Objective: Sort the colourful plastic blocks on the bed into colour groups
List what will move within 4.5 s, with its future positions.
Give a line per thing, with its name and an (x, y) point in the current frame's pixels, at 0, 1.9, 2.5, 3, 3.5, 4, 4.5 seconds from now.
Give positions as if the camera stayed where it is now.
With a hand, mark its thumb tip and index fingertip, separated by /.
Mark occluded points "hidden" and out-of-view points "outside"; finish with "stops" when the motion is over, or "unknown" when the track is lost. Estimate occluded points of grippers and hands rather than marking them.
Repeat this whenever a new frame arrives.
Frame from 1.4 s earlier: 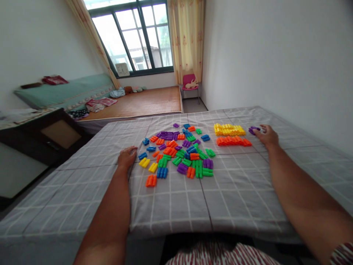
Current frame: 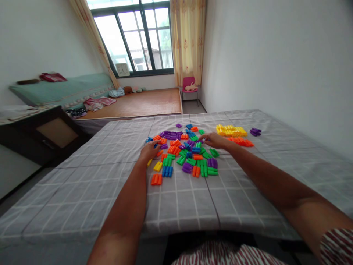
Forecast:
green plastic block: (201, 132) (271, 136) (219, 149) hidden hidden hidden hidden
right hand: (204, 143)/(198, 142) (271, 133)/(273, 133) (224, 151)/(221, 148) (201, 147)/(199, 146) (178, 144)/(173, 141) (180, 139)/(182, 138) (181, 153)/(178, 150)

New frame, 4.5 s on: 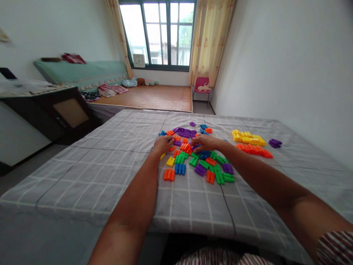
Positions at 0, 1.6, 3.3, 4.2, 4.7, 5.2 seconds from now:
purple plastic block: (200, 170) (287, 160) (281, 144) stops
purple plastic block: (227, 169) (227, 169) (227, 169) (243, 146) (288, 142) (287, 144)
left hand: (174, 140)/(175, 140) (159, 133)/(163, 129) (157, 135)/(160, 132) stops
right hand: (195, 151)/(192, 147) (291, 156)/(292, 162) unknown

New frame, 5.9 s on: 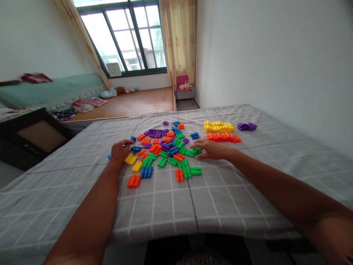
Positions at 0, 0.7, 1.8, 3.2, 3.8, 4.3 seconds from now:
green plastic block: (197, 151) (241, 130) (253, 142) stops
green plastic block: hidden hidden hidden (190, 145) (190, 145) (213, 143)
right hand: (198, 157)/(192, 150) (241, 137)/(236, 130) (262, 130)/(260, 126) (193, 144)/(195, 145) (187, 150)/(187, 145) unknown

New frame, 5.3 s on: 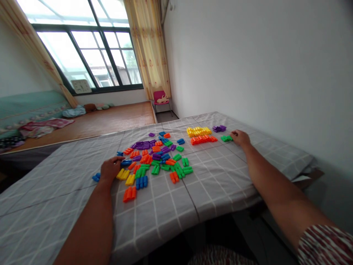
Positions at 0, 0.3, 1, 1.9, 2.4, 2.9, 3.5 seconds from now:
green plastic block: (141, 172) (141, 172) (141, 172) (141, 172) (144, 176) (148, 173) (157, 149)
right hand: (230, 135)/(231, 135) (223, 139)/(225, 136) (222, 132)/(223, 127) (147, 172)/(137, 174) (148, 177)/(143, 175) (146, 178)/(142, 173) (159, 147)/(159, 149)

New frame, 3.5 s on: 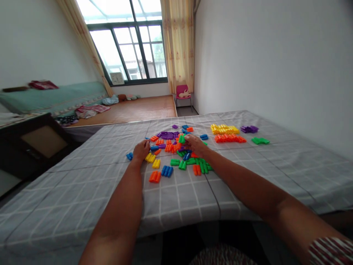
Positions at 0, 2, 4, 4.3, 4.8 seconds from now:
green plastic block: (182, 139) (262, 139) (266, 139) stops
orange plastic block: hidden hidden hidden (178, 134) (223, 121)
left hand: (148, 142)/(151, 142) (149, 143)/(150, 142) (171, 138)/(171, 143) (176, 147)/(177, 147) (172, 146)/(174, 145)
right hand: (184, 138)/(184, 140) (268, 134)/(268, 135) (182, 133)/(179, 130) (179, 137)/(176, 133) (223, 120)/(221, 117)

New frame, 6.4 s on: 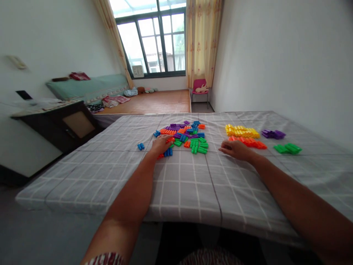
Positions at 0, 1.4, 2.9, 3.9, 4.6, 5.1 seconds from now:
green plastic block: hidden hidden (207, 147) (207, 147) (204, 142) (211, 134)
left hand: (172, 142)/(173, 137) (178, 138)/(182, 135) (163, 135)/(165, 139) (164, 136)/(167, 138) (164, 135)/(166, 138) (163, 135)/(164, 137)
right hand: (221, 150)/(225, 152) (244, 143)/(247, 142) (202, 138)/(201, 135) (210, 145)/(204, 142) (202, 146)/(200, 143) (209, 139)/(207, 135)

